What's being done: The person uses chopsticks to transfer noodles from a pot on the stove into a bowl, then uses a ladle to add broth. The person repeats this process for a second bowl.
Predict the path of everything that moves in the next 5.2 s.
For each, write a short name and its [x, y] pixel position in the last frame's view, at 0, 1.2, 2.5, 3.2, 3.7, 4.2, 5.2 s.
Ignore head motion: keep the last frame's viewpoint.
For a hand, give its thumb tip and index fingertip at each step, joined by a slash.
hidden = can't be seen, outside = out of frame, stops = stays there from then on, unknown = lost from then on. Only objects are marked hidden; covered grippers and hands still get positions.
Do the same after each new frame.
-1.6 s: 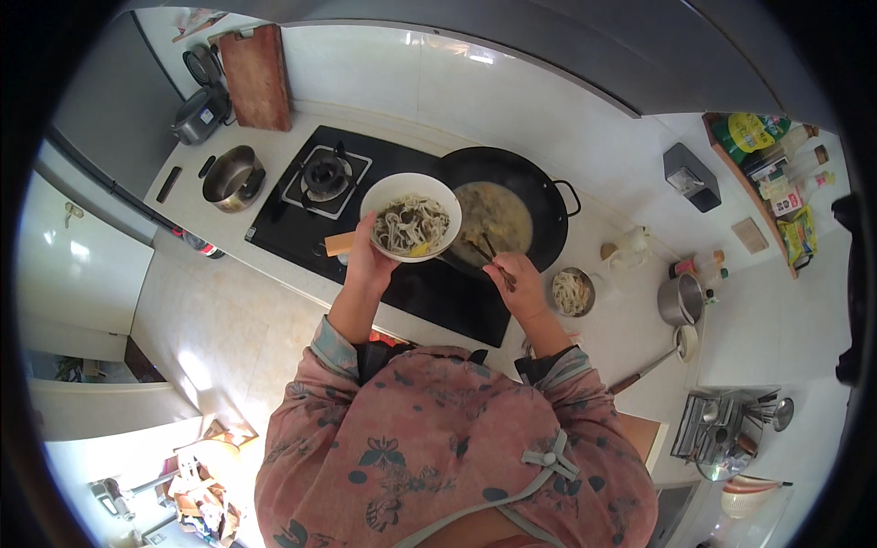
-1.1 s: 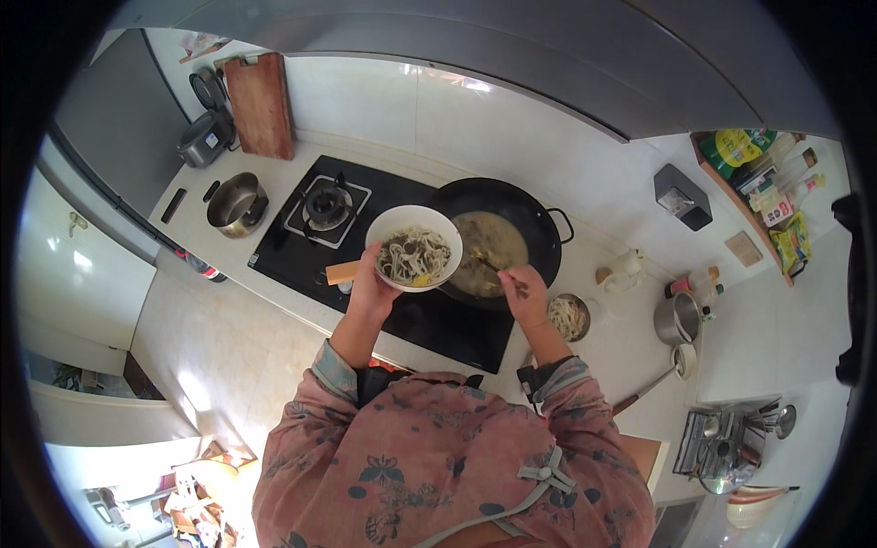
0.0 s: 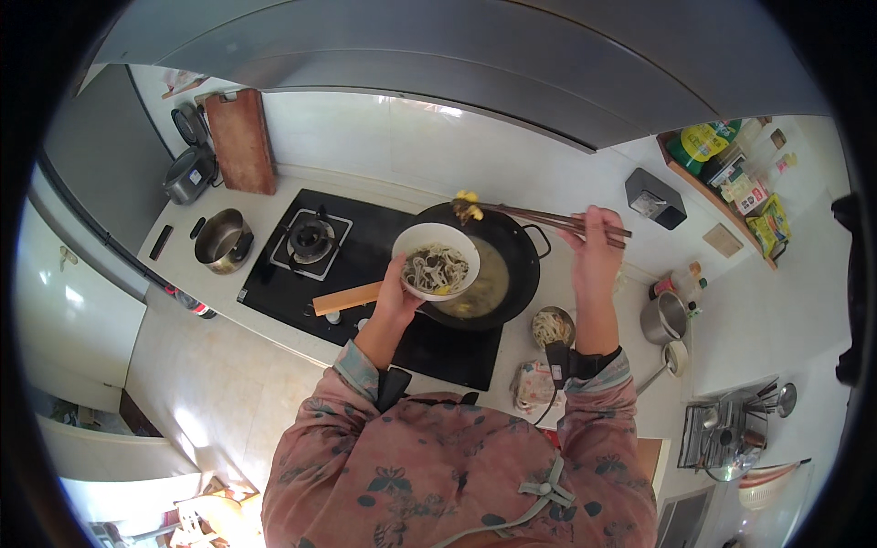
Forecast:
white bowl of noodles: [436, 263] [367, 270] [423, 256] [359, 265] [358, 269] [359, 269] [425, 270]
pair of long wooden chopsticks: [545, 219] [465, 252] [506, 231] [469, 243] [471, 261] [463, 250] [502, 274]
left hand: [401, 254]/[420, 250] [332, 275]/[348, 263] [388, 249]/[408, 244] [324, 272]/[342, 259] [323, 276]/[341, 265] [326, 274]/[342, 263] [399, 259]/[417, 256]
right hand: [585, 215]/[582, 215] [499, 241]/[494, 246] [539, 200]/[532, 205] [491, 226]/[487, 229] [494, 240]/[492, 245] [499, 239]/[493, 245] [539, 263]/[531, 266]

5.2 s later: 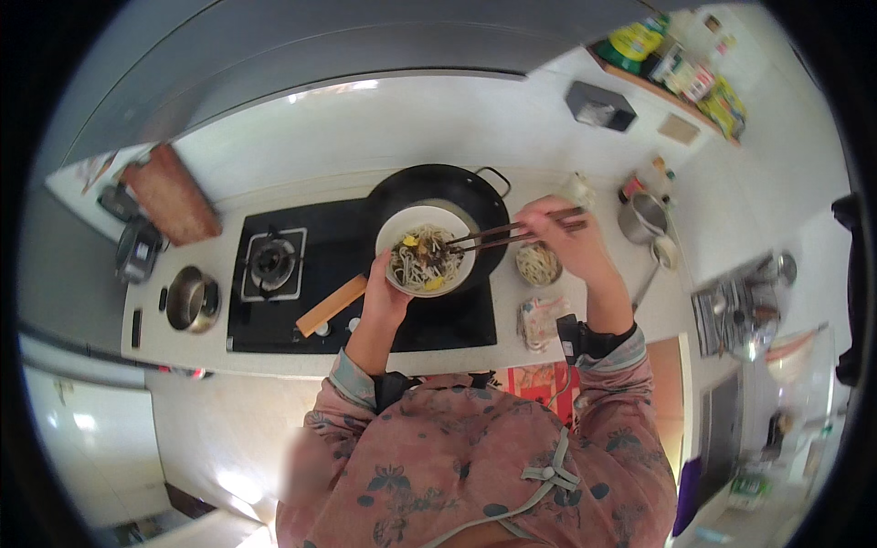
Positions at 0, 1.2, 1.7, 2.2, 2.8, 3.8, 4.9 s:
white bowl of noodles: [425, 252] [535, 306] [583, 297] [611, 277] [600, 272] stops
pair of long wooden chopsticks: [514, 232] [567, 273] [628, 277] [635, 276] [650, 284] stops
left hand: [390, 249]/[405, 239] [507, 311]/[507, 305] [556, 298]/[561, 293] [593, 284]/[590, 273] [581, 278]/[580, 282] [594, 314]/[593, 318] [643, 316]/[643, 320]
right hand: [545, 208]/[536, 214] [597, 250]/[591, 251] [655, 257]/[650, 259] [668, 266]/[661, 265] [663, 284]/[658, 282] [736, 355]/[733, 355] [800, 297]/[801, 295]

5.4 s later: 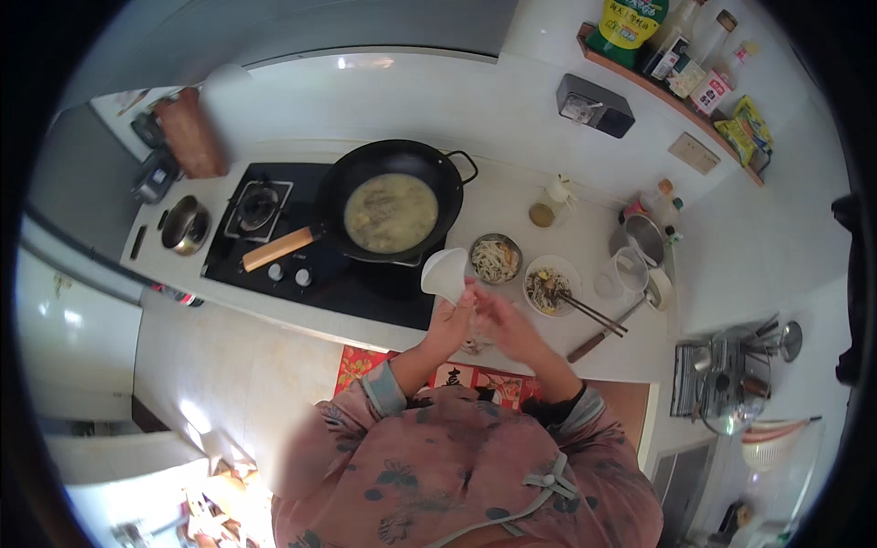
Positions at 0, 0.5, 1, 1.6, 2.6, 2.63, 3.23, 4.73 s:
small steel bowl of noodles: [495, 258] [495, 258] [490, 264] [395, 325] [337, 215] [338, 211] [336, 199] [311, 214]
white plastic ladle: [447, 278] [557, 290] [464, 195] [415, 206] [368, 165] [367, 166] [374, 135] [380, 153]
left hand: [473, 295]/[485, 298] [487, 277]/[480, 286] [481, 279]/[473, 270] [375, 332]/[378, 316] [317, 224]/[327, 217] [319, 219]/[332, 213] [311, 208]/[325, 203] [295, 223]/[296, 218]
right hand: [477, 316]/[484, 300] [553, 340]/[548, 331] [505, 219]/[505, 214] [448, 196]/[449, 198] [426, 154]/[420, 159] [426, 153]/[421, 159] [438, 147]/[431, 141] [434, 153]/[427, 157]

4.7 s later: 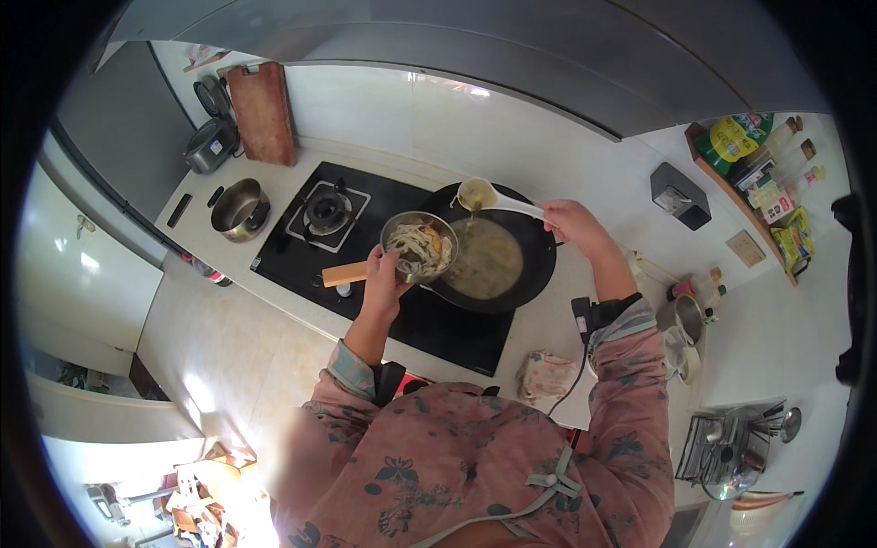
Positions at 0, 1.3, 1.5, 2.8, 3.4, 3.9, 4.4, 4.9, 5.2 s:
small steel bowl of noodles: [418, 247] [450, 244] [422, 250] [449, 242] [533, 262] [587, 316] [567, 304] [575, 303] [575, 303]
white plastic ladle: [493, 200] [535, 220] [522, 235] [494, 209] [574, 242] [638, 318] [635, 345] [635, 354] [644, 351]
left hand: [395, 250]/[392, 242] [420, 248]/[426, 238] [394, 256]/[398, 245] [426, 240]/[431, 235] [502, 263]/[501, 250] [564, 316]/[566, 303] [544, 307]/[537, 298] [553, 328]/[540, 316] [618, 397]/[625, 383]
right hand: [546, 215]/[537, 216] [574, 238]/[571, 237] [547, 248]/[546, 250] [550, 228]/[545, 223] [622, 278]/[613, 276] [659, 357]/[655, 354] [648, 380]/[653, 374] [646, 387]/[651, 380] [651, 390]/[656, 383]

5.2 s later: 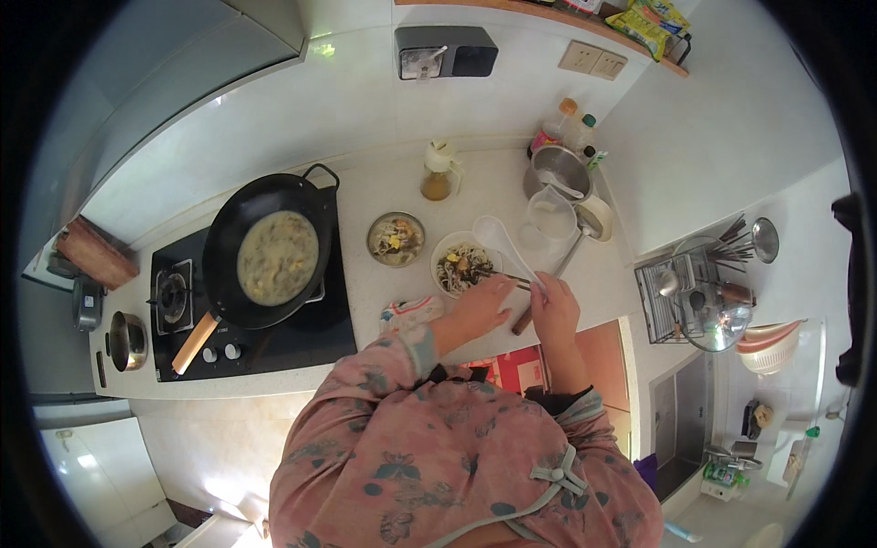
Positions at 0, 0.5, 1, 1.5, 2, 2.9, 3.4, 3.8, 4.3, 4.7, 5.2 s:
white bowl of noodles: [465, 263] [465, 263] [465, 263] [465, 263] [465, 266] [436, 302] [257, 390] [185, 401] [174, 368] [193, 315] [208, 290]
pair of long wooden chopsticks: [506, 277] [467, 274] [423, 271] [416, 271] [406, 271] [347, 318] [201, 444] [144, 434] [129, 393] [134, 327] [144, 296]
white plastic ladle: [502, 245] [541, 240] [504, 237] [505, 241] [509, 246] [404, 196] [302, 232] [284, 273] [256, 252] [235, 229] [228, 266]
left hand: [508, 307]/[508, 287] [468, 262]/[466, 252] [403, 267]/[406, 260] [403, 269]/[402, 264] [432, 275]/[417, 266] [409, 333]/[409, 296] [263, 416]/[267, 378] [195, 419]/[195, 387] [180, 378]/[181, 349] [192, 324]/[197, 300] [203, 297]/[215, 277]
right hand: [536, 286]/[540, 275] [563, 292]/[571, 281] [535, 281]/[541, 270] [535, 285]/[541, 275] [539, 291]/[545, 283] [470, 215]/[466, 205] [321, 209]/[323, 211] [312, 248]/[307, 249] [285, 232]/[283, 234] [268, 198]/[266, 203] [255, 217]/[259, 230]

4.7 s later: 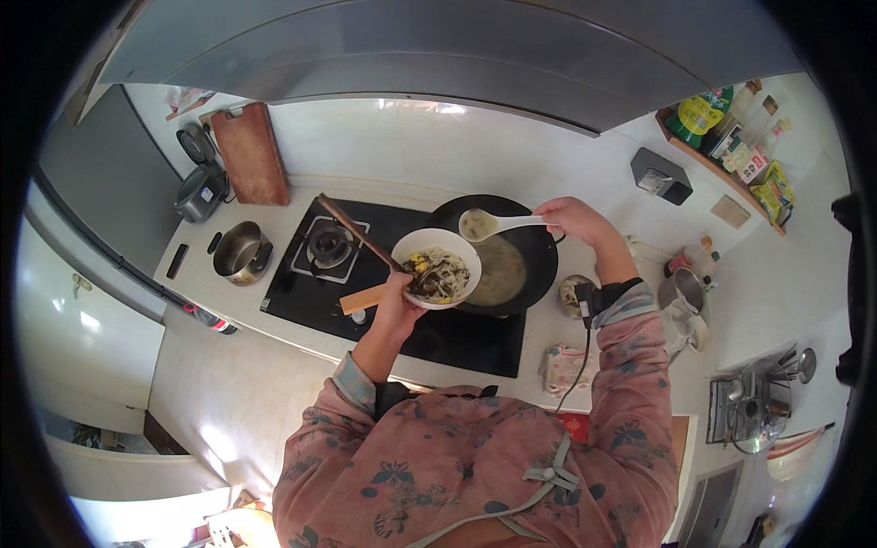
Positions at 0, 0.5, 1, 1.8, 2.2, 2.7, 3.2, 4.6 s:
white bowl of noodles: [436, 269] [456, 256] [432, 256] [387, 263] [386, 263] [407, 256] [450, 250] [388, 258]
pair of long wooden chopsticks: [366, 238] [394, 221] [368, 232] [319, 248] [317, 246] [343, 227] [390, 209] [327, 236]
white plastic ladle: [493, 223] [483, 248] [495, 221] [470, 256] [458, 267] [486, 229] [483, 216] [460, 278]
left hand: [408, 277]/[413, 259] [431, 260]/[439, 251] [407, 265]/[410, 248] [361, 274]/[367, 262] [360, 274]/[368, 264] [383, 262]/[388, 255] [422, 251]/[433, 246] [363, 270]/[367, 260]
right hand: [543, 217]/[533, 219] [539, 226]/[533, 237] [547, 214]/[552, 228] [500, 261]/[498, 263] [495, 270]/[488, 273] [535, 235]/[528, 238] [537, 231]/[528, 220] [500, 273]/[495, 276]

